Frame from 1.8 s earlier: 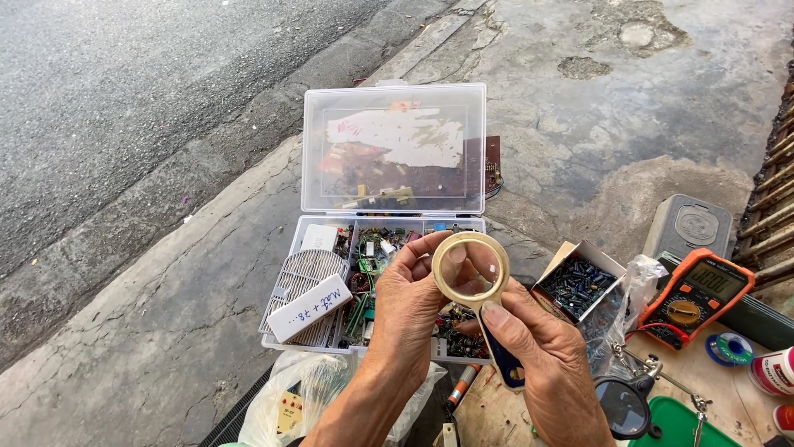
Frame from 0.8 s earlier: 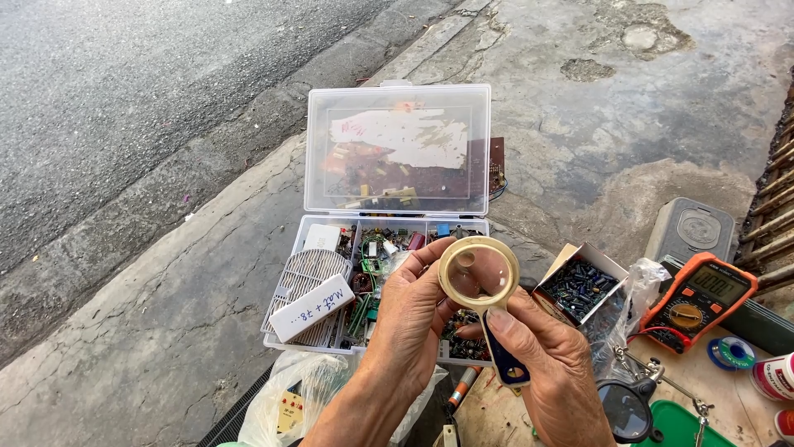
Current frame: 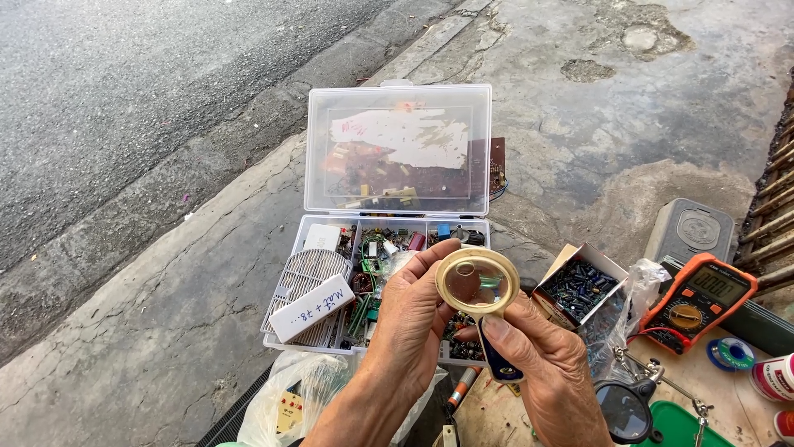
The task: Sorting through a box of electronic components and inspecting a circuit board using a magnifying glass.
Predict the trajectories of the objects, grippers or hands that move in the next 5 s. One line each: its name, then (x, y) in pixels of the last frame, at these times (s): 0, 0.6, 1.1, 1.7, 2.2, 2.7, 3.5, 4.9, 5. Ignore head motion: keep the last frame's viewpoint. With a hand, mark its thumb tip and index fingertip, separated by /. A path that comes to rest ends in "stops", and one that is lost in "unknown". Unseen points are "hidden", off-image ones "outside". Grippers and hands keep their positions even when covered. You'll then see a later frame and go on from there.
gold-rimmed magnifying glass with blue handle: (483, 299) (482, 299) (481, 299) (481, 298) (482, 300) (482, 298) (492, 302) (533, 285) (533, 285)
left hand: (455, 261)/(457, 247) (457, 260)/(459, 247) (455, 260)/(461, 246) (455, 259)/(460, 244) (457, 259)/(462, 246) (455, 258)/(462, 246) (468, 272)/(468, 246) (424, 344)/(443, 311) (421, 344)/(438, 315)
right hand: (493, 327)/(469, 296) (491, 326)/(469, 295) (491, 326)/(469, 295) (493, 326)/(470, 294) (492, 326)/(469, 294) (492, 325)/(470, 293) (506, 338)/(485, 301) (541, 311)/(514, 272) (543, 310)/(514, 273)

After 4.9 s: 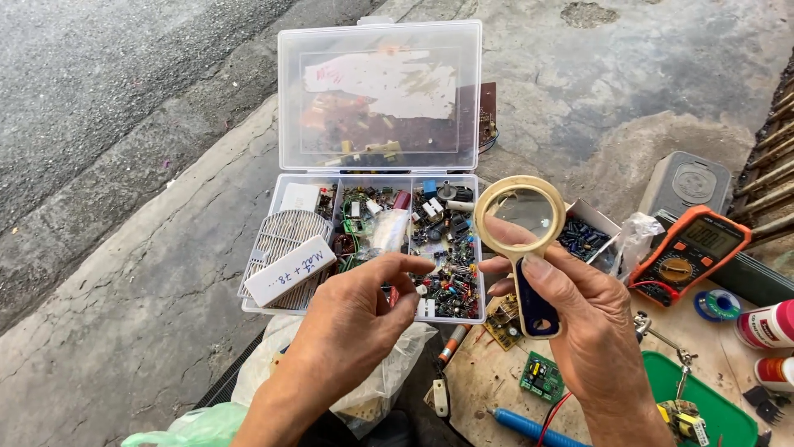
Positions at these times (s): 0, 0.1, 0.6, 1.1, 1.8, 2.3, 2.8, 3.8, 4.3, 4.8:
left hand: (413, 305)/(432, 272) (409, 305)/(427, 275) (413, 275)/(426, 248) (434, 267)/(428, 262) (438, 256)/(431, 252) (427, 260)/(414, 260) (435, 257)/(434, 252) (445, 251)/(431, 254) (432, 246)/(425, 246) (465, 231)/(474, 214)

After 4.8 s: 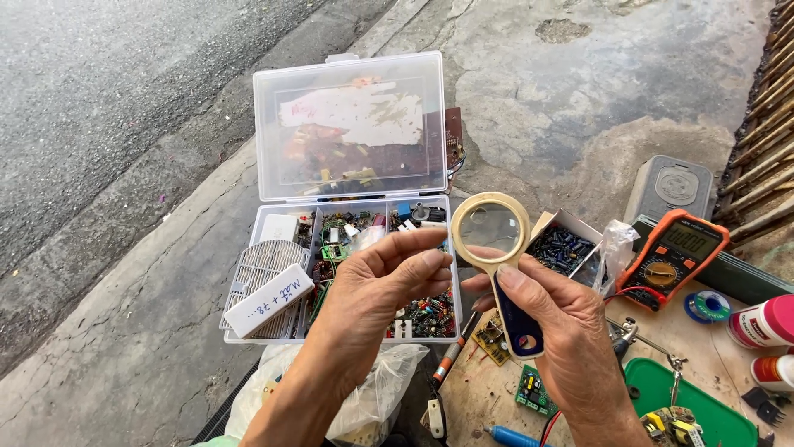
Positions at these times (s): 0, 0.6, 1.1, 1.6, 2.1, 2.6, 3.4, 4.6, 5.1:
gold-rimmed magnifying glass with blue handle: (499, 258) (482, 268) (465, 288) (465, 288) (466, 289) (465, 291) stops
tiny dark electronic component with leads: (445, 246) (453, 252) (458, 257) (460, 266) (460, 271) (461, 271) (464, 271) hidden hidden
left hand: (434, 257)/(446, 239) (431, 254)/(441, 247) (430, 255)/(435, 253) (435, 257)/(438, 258) (432, 257)/(439, 258) (433, 257)/(437, 260) (436, 257)/(439, 259) (443, 265)/(442, 247) (438, 265)/(440, 242)
right hand: (512, 277)/(481, 254) (495, 289)/(467, 265) (483, 308)/(452, 293) (480, 308)/(452, 294) (482, 312)/(453, 290) (480, 315)/(454, 293) (482, 314)/(452, 292) (482, 314)/(452, 297) (478, 316)/(450, 299)

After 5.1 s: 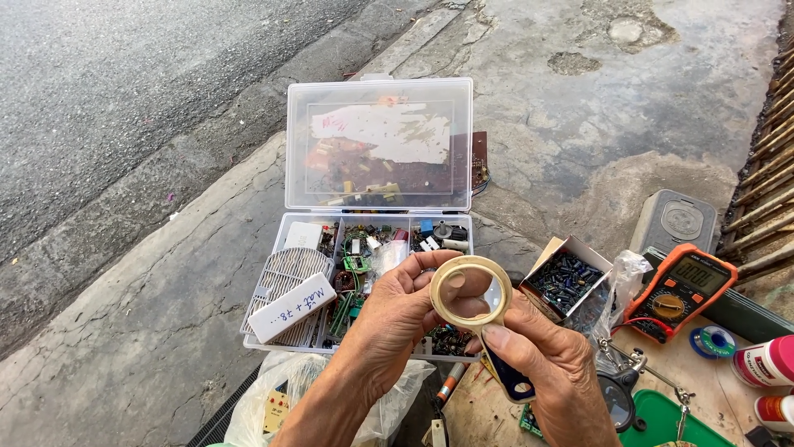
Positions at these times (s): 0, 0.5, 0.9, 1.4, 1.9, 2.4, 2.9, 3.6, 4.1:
gold-rimmed magnifying glass with blue handle: (480, 314) (482, 312) (482, 313) (482, 313) (482, 312) (482, 313) (484, 313) (631, 438) outside
left hand: (460, 282)/(460, 260) (462, 288)/(461, 262) (459, 282)/(462, 262) (461, 284)/(462, 262) (461, 285)/(462, 262) (461, 285)/(463, 265) (461, 281)/(464, 261) outside outside
right hand: (495, 336)/(467, 317) (496, 338)/(470, 311) (497, 338)/(470, 314) (496, 338)/(469, 314) (496, 337)/(469, 313) (497, 340)/(471, 316) (500, 338)/(471, 318) outside/(578, 446) outside

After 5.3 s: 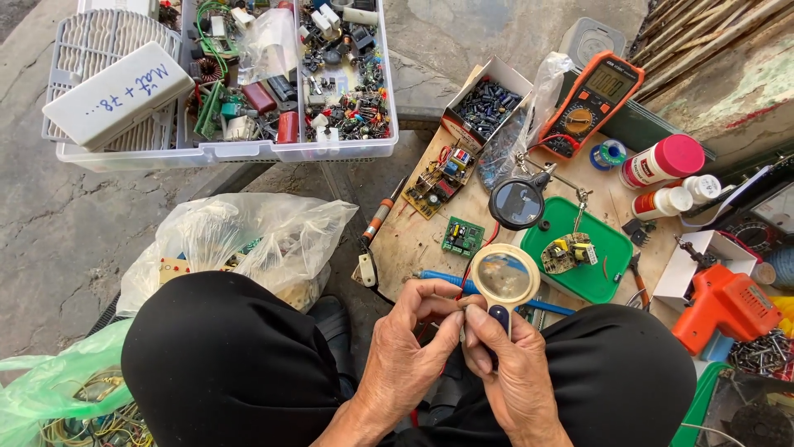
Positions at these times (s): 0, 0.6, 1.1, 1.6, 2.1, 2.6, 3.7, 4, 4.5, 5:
gold-rimmed magnifying glass with blue handle: (504, 293) (501, 291) (499, 291) (447, 326) stops
tiny dark electronic component with leads: (463, 307) (464, 305) (449, 302) (440, 306) (440, 304) stops
left hand: (459, 321)/(452, 293) (461, 326)/(458, 300) (438, 305)/(443, 306) (433, 291)/(445, 305) (432, 294)/(439, 306) (434, 298)/(443, 304) (430, 295)/(443, 306) stops
right hand: (477, 316)/(464, 307) (474, 314)/(465, 315) (500, 304)/(471, 290) (456, 340)/(431, 331) (452, 343)/(432, 319) stops

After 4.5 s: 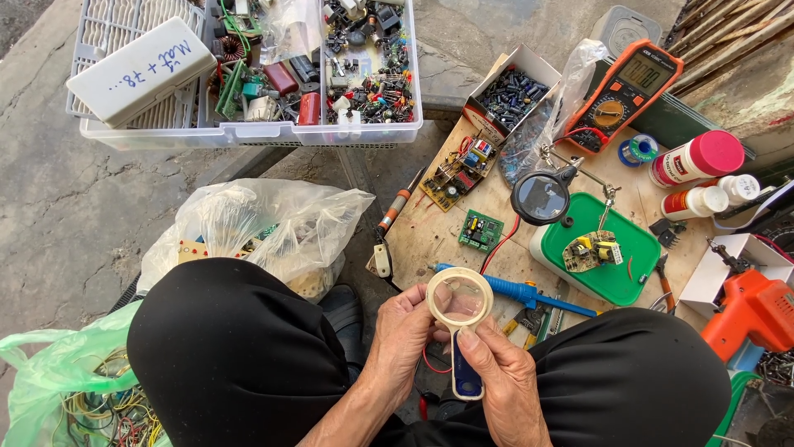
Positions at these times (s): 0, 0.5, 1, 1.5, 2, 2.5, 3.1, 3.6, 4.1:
gold-rimmed magnifying glass with blue handle: (462, 319) (462, 319) (463, 320) (464, 319) (464, 319) (464, 319) (463, 318) (501, 306) (514, 297)
tiny dark electronic component with leads: (454, 294) (455, 294) (454, 295) (455, 292) (455, 291) (455, 291) (457, 293) (457, 295) (477, 316)
left hand: (446, 289)/(454, 303) (447, 289)/(452, 305) (445, 289)/(456, 302) (447, 290)/(451, 306) (447, 289)/(453, 302) (447, 290)/(454, 303) (447, 289)/(459, 301) (453, 307)/(454, 306) (464, 332)/(468, 318)
right hand: (464, 341)/(446, 316) (464, 340)/(446, 317) (465, 342)/(448, 315) (466, 341)/(452, 312) (466, 340)/(449, 309) (467, 341)/(450, 311) (466, 340)/(449, 313) (501, 324)/(480, 307) (493, 319)/(482, 307)

